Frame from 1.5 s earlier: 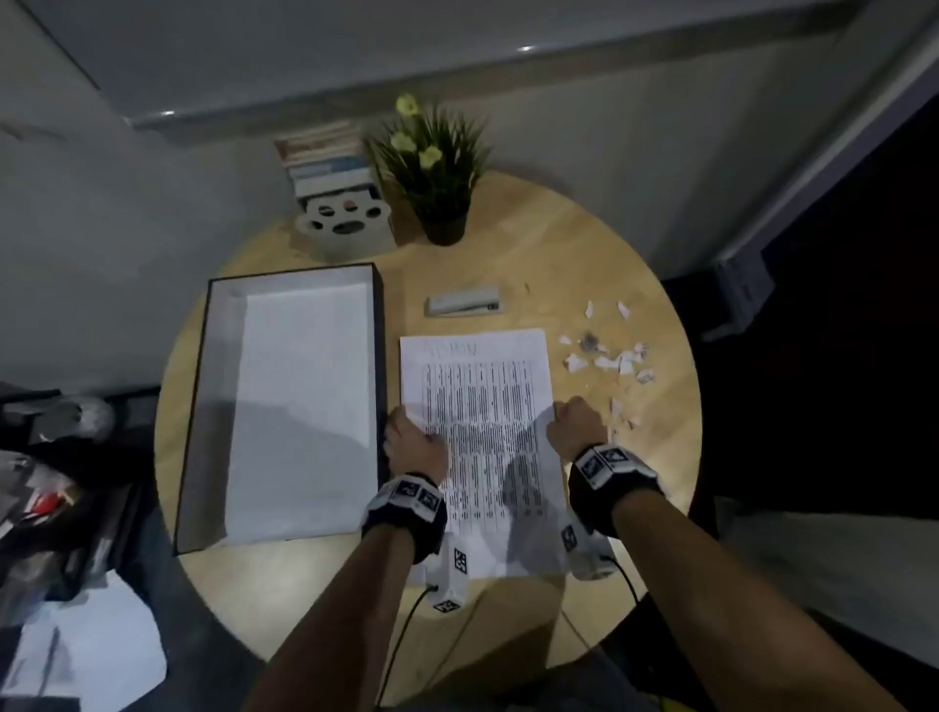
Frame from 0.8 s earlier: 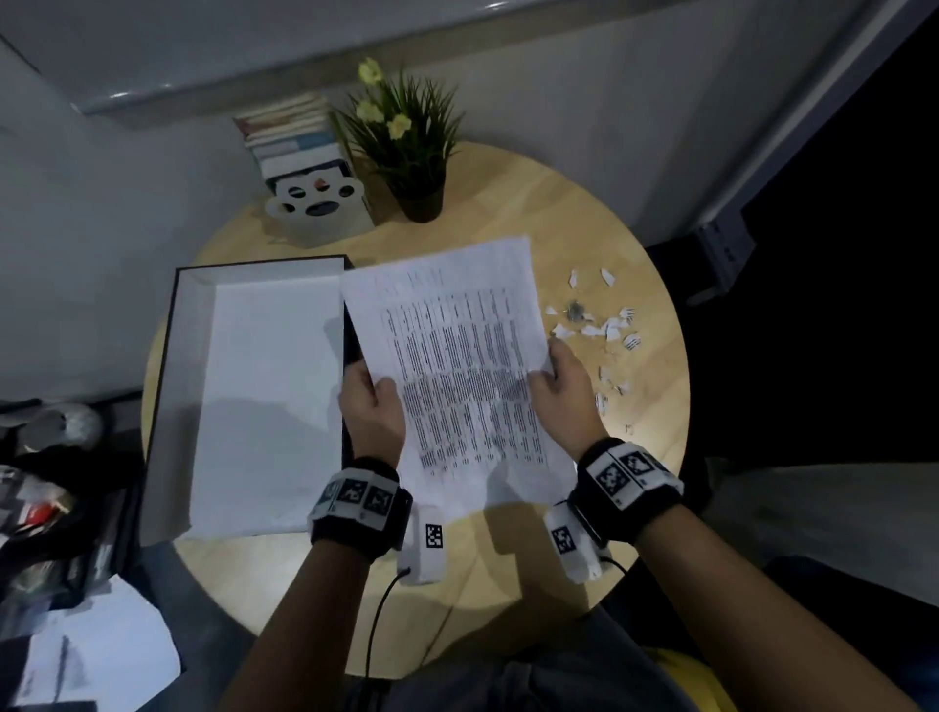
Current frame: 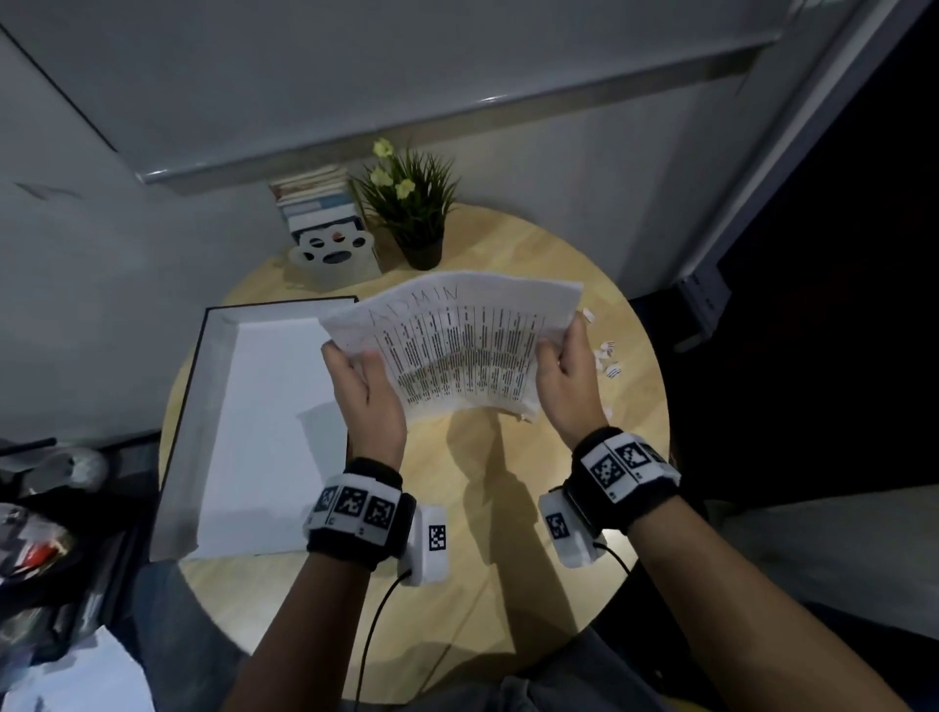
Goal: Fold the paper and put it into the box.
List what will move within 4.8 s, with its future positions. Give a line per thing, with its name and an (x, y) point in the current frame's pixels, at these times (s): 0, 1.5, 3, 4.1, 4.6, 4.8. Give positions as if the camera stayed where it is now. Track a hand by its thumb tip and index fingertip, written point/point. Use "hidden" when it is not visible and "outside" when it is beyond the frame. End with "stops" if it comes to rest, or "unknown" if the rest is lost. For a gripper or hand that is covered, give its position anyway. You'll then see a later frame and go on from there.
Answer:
printed paper sheets: (459, 349) (467, 379) (458, 365) (444, 395) (443, 436) (447, 441)
left hand: (365, 346)/(366, 343) (357, 334)/(363, 313) (357, 318)/(367, 304) (358, 305)/(322, 258) (403, 358)/(403, 379) (406, 361)/(403, 386)
right hand: (546, 337)/(542, 317) (557, 292)/(518, 279) (474, 303)/(447, 281) (543, 284)/(519, 282) (459, 327)/(442, 296) (441, 331)/(419, 302)

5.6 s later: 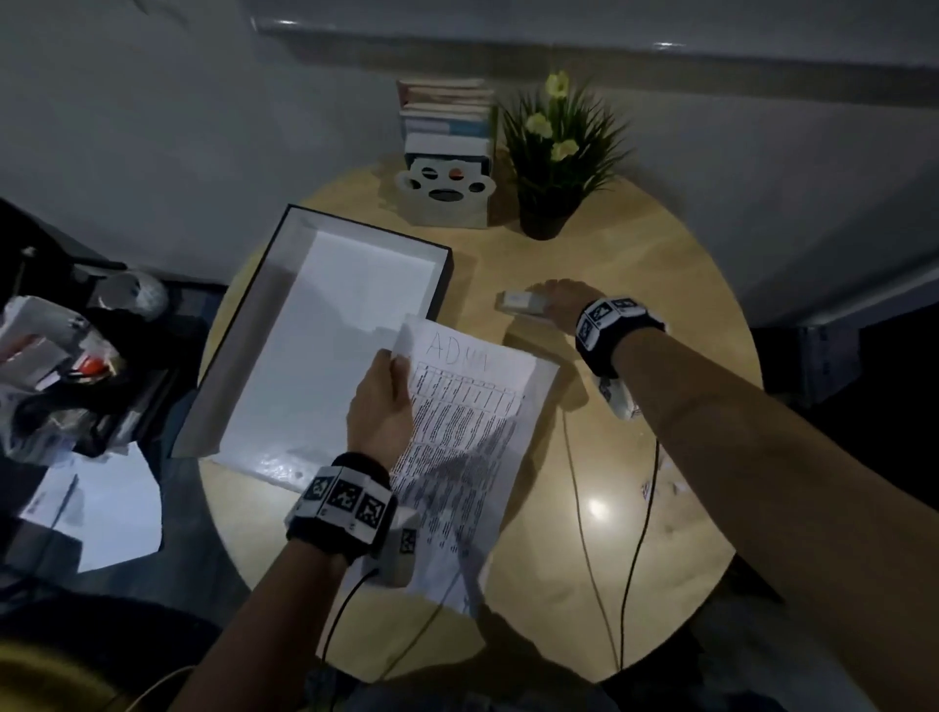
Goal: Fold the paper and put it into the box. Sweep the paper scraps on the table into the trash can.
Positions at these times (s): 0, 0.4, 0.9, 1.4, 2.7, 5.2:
printed paper sheets: (455, 452) (456, 455) (478, 516) (491, 545) (446, 506) (456, 452)
light gray stapler: (531, 304) (558, 279) (553, 353) (542, 383) (556, 288) (564, 356)
left hand: (406, 353)/(405, 378) (413, 356)/(414, 375) (445, 393)/(443, 417) (460, 408)/(458, 427) (397, 447)/(389, 417) unknown
right hand: (547, 306)/(549, 299) (548, 308)/(573, 274) (520, 371)/(531, 333) (517, 385)/(527, 350) (535, 296)/(563, 254) (699, 494)/(708, 494)

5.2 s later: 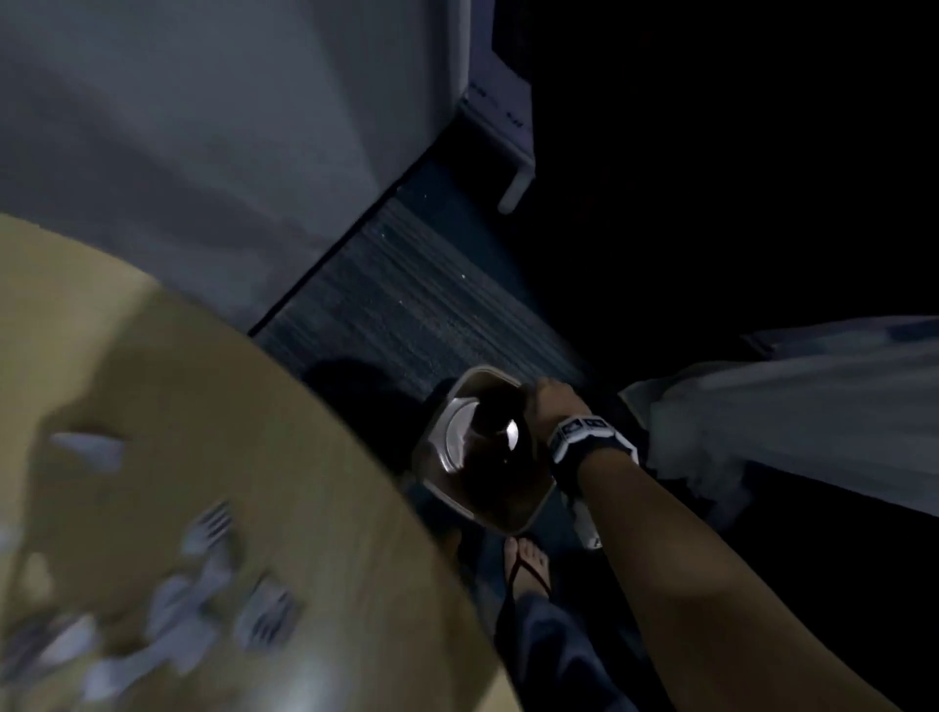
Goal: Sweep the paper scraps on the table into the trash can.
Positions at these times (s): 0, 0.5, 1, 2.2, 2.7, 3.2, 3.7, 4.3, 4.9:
small beige trash can: (481, 449) (483, 452) (615, 571) outside outside outside outside outside outside
pile of paper scraps: (169, 609) (169, 609) (169, 609) (169, 609) (169, 609) (169, 609) (169, 609) (169, 609) outside
right hand: (521, 413)/(532, 394) (547, 419)/(549, 418) (745, 626)/(750, 551) outside/(735, 698) outside/(792, 707) outside outside outside outside/(744, 671)

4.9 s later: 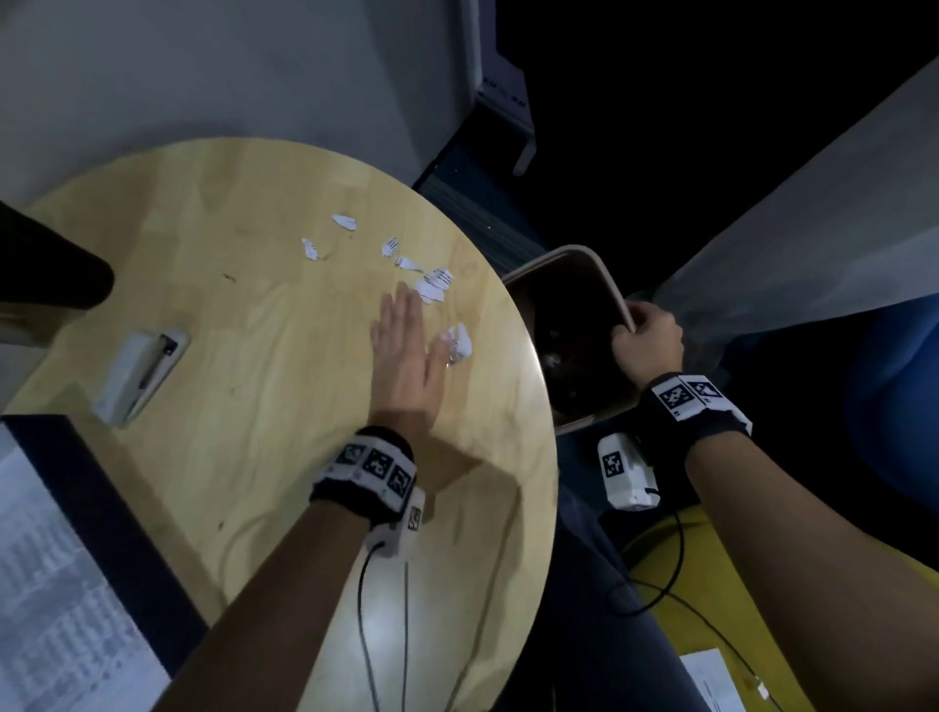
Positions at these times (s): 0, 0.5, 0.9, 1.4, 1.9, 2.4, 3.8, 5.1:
small beige trash can: (572, 338) (569, 318) (569, 319) (568, 324) (571, 330) (576, 337) (575, 303) (607, 325)
pile of paper scraps: (428, 294) (433, 294) (427, 294) (430, 295) (431, 296) (456, 312) (475, 293) (620, 363)
left hand: (438, 331)/(411, 288) (363, 259)/(323, 240) (311, 227)/(294, 205) (385, 256)/(348, 225) (358, 212)/(333, 187) (456, 325)/(445, 277) (473, 299)/(431, 283) (566, 338)/(552, 302)
right hand: (620, 329)/(617, 304) (612, 306)/(612, 285) (608, 307)/(607, 289) (604, 309)/(603, 291) (608, 314)/(609, 297) (617, 319)/(617, 302) (640, 286)/(641, 271) (693, 316)/(692, 300)

